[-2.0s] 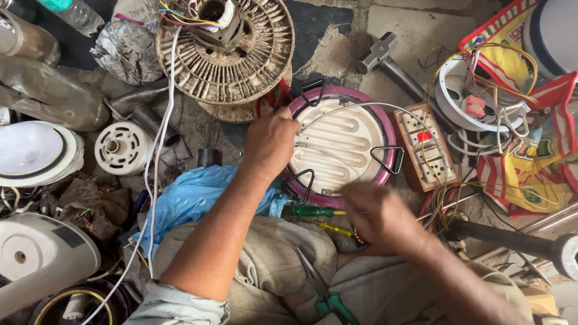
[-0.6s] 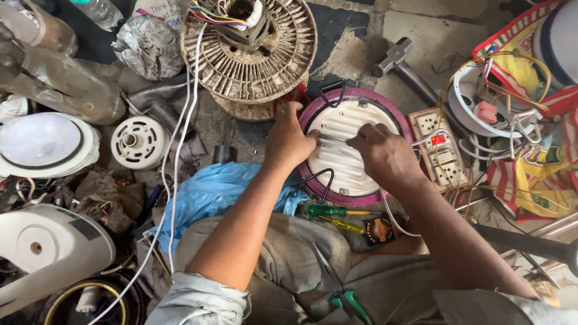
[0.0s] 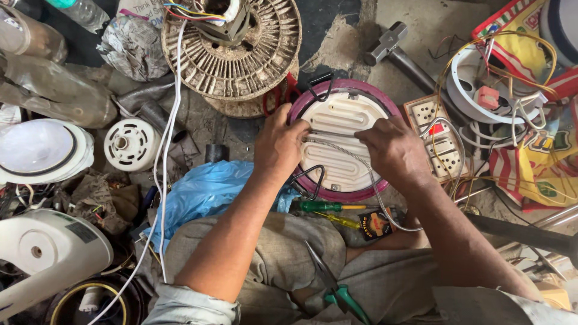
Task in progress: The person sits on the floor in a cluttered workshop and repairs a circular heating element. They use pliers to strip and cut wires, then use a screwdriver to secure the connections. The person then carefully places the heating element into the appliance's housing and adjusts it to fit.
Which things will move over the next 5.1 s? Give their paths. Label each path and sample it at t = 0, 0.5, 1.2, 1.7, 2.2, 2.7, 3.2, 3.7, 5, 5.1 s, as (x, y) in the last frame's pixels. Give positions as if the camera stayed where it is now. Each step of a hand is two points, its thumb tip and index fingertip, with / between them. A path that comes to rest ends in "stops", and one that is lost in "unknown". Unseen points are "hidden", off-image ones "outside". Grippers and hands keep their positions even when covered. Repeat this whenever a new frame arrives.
coiled heating wire: (341, 144) (344, 143) (346, 143) (362, 146) (376, 127) (387, 123) (384, 116) (389, 124) (376, 153) (378, 152)
left hand: (305, 135)/(306, 126) (306, 143)/(306, 129) (307, 140)/(308, 128) (346, 147)/(352, 140) (352, 137)/(351, 133) (352, 140)/(351, 134) (348, 134)/(343, 129) (347, 136)/(347, 130) (340, 141)/(351, 138) (343, 142)/(352, 135)
right hand: (365, 140)/(358, 136) (381, 143)/(379, 140) (375, 150)/(372, 146) (370, 151)/(375, 144) (429, 139)/(435, 131) (443, 177)/(453, 177) (387, 183)/(409, 162) (455, 141)/(468, 115) (397, 143)/(400, 133) (398, 146)/(403, 131)

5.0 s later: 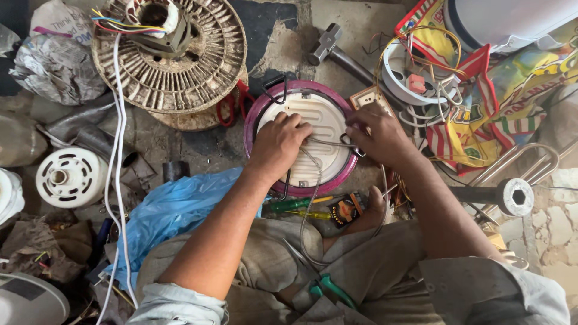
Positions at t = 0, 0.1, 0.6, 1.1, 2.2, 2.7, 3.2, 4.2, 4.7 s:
coiled heating wire: (332, 143) (334, 141) (338, 131) (340, 128) (324, 137) (325, 138) (332, 137) (336, 134) (320, 120)
left hand: (298, 136)/(307, 132) (301, 137)/(308, 129) (307, 136)/(304, 127) (306, 139)/(301, 134) (296, 134)/(300, 132) (296, 137)/(302, 133) (310, 146)/(318, 139) (322, 155)/(324, 147) (325, 154)/(324, 142)
right hand: (349, 131)/(350, 121) (350, 133)/(352, 119) (363, 141)/(371, 130) (369, 150)/(389, 133) (345, 134)/(354, 133) (350, 137)/(355, 132) (348, 134)/(357, 129) (338, 137)/(345, 122) (337, 126)/(339, 125)

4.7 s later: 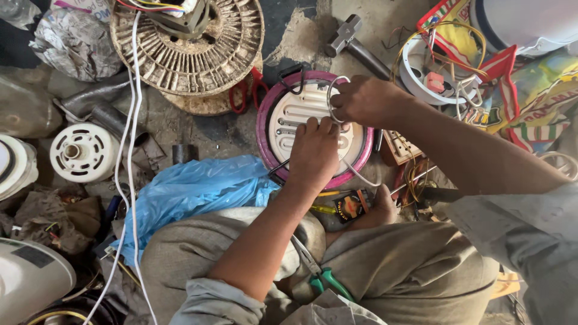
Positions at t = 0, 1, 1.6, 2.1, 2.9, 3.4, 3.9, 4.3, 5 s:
coiled heating wire: (331, 110) (326, 122) (321, 122) (308, 125) (298, 126) stops
left hand: (333, 144)/(333, 133) (312, 121)/(312, 113) (311, 109)/(301, 111) (283, 114)/(274, 114) (278, 118)/(274, 106) (278, 116)/(274, 108) (278, 116)/(273, 105) (278, 109)/(258, 109) (275, 129)/(273, 107)
right hand: (347, 117)/(349, 116) (331, 136)/(334, 124) (332, 137)/(335, 124) (332, 136)/(332, 124) (302, 116)/(294, 108) (308, 141)/(296, 116) (294, 115)/(292, 108) (305, 117)/(295, 110) (316, 119)/(304, 115)

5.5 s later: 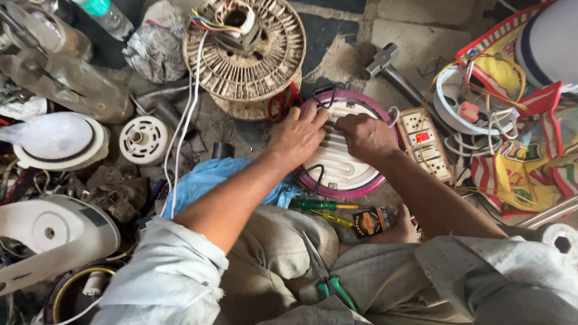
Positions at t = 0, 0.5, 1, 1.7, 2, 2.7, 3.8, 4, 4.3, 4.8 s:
coiled heating wire: (334, 139) (333, 136) (328, 132) (339, 140) (350, 140) (347, 140) (344, 132) stops
left hand: (312, 139)/(311, 136) (309, 138)/(305, 132) (305, 137)/(306, 130) (321, 132)/(327, 124) (322, 132)/(330, 125) (325, 136)/(330, 131) (330, 131)/(333, 126) stops
right hand: (343, 131)/(338, 130) (344, 132)/(336, 128) (342, 129)/(336, 126) (353, 136)/(344, 129) (374, 137)/(365, 132) (369, 126)/(365, 126) (346, 124)/(344, 124) (343, 117)/(343, 120) (363, 119)/(365, 120) (359, 128)/(363, 123)

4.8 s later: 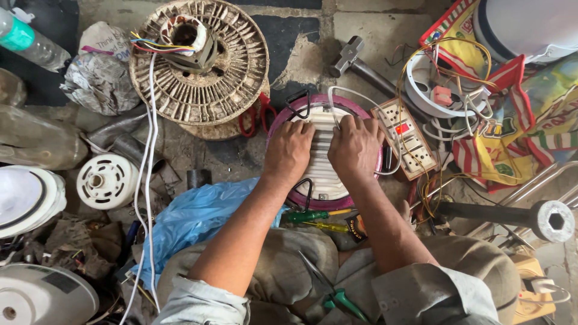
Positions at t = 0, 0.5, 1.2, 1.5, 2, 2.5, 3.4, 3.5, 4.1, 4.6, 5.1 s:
coiled heating wire: (322, 141) (330, 135) (335, 133) (332, 135) (334, 136) (332, 140) (334, 136) (333, 137) (330, 135) (326, 137) (320, 132)
left hand: (304, 136)/(308, 129) (329, 113)/(320, 108) (328, 120)/(316, 116) (318, 125)/(317, 114) (321, 124)/(316, 116) (322, 123)/(315, 118) (317, 123)/(313, 111) (318, 123)/(313, 113) (315, 120)/(309, 120) (310, 115)/(299, 106) (302, 110)/(292, 112)
right hand: (336, 132)/(341, 126) (343, 134)/(345, 124) (344, 129)/(351, 123) (346, 123)/(350, 120) (348, 144)/(346, 130) (359, 149)/(340, 131) (338, 115)/(326, 95) (332, 100)/(317, 86) (311, 87)/(301, 71) (327, 77)/(329, 68) (324, 105)/(331, 99)

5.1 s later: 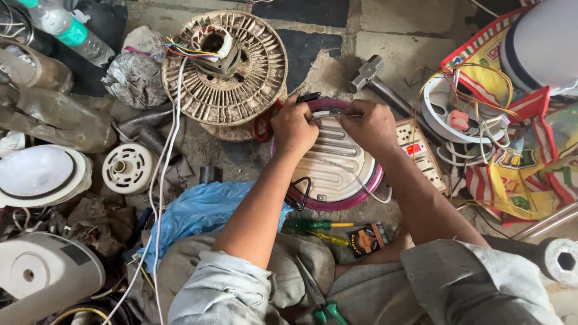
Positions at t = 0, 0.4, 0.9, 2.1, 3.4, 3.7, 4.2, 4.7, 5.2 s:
coiled heating wire: (331, 143) (327, 142) (325, 144) (329, 145) (337, 150) (342, 151) (340, 148) (340, 150) (331, 151)
left hand: (316, 121)/(306, 121) (309, 122)/(305, 120) (317, 122)/(308, 116) (305, 129)/(309, 117) (322, 126)/(317, 126) (327, 122)/(325, 119) (324, 123)/(322, 126) (323, 120)/(319, 124) (324, 218)/(331, 184)
right hand: (337, 118)/(344, 112) (333, 116)/(338, 108) (333, 125)/(324, 116) (356, 138)/(338, 123) (358, 137)/(345, 128) (359, 136)/(352, 131) (377, 169)/(365, 148) (372, 177)/(369, 177) (374, 179)/(371, 175)

